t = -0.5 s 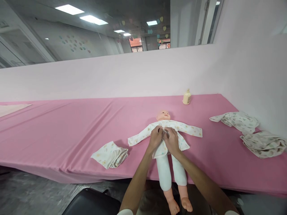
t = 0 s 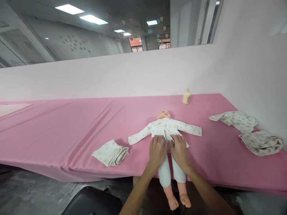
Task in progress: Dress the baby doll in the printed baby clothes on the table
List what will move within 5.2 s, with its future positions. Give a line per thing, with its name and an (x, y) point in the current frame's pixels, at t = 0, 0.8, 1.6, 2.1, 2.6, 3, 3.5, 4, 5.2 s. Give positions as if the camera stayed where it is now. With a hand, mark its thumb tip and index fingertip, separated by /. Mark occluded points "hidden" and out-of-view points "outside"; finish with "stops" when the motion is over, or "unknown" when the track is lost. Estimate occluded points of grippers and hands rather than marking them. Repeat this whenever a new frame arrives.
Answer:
left hand: (165, 141)/(164, 140) (163, 138)/(165, 136) (166, 139)/(168, 137) (165, 139)/(168, 138) (165, 139)/(168, 139) (165, 138)/(167, 141) (165, 138)/(165, 142) (165, 138)/(164, 143) (159, 152)/(160, 147)
right hand: (173, 141)/(169, 137) (171, 138)/(168, 137) (169, 137)/(166, 136) (169, 138)/(166, 136) (169, 139)/(164, 138) (169, 142)/(164, 138) (169, 141)/(166, 135) (169, 143)/(164, 137) (177, 152)/(172, 149)

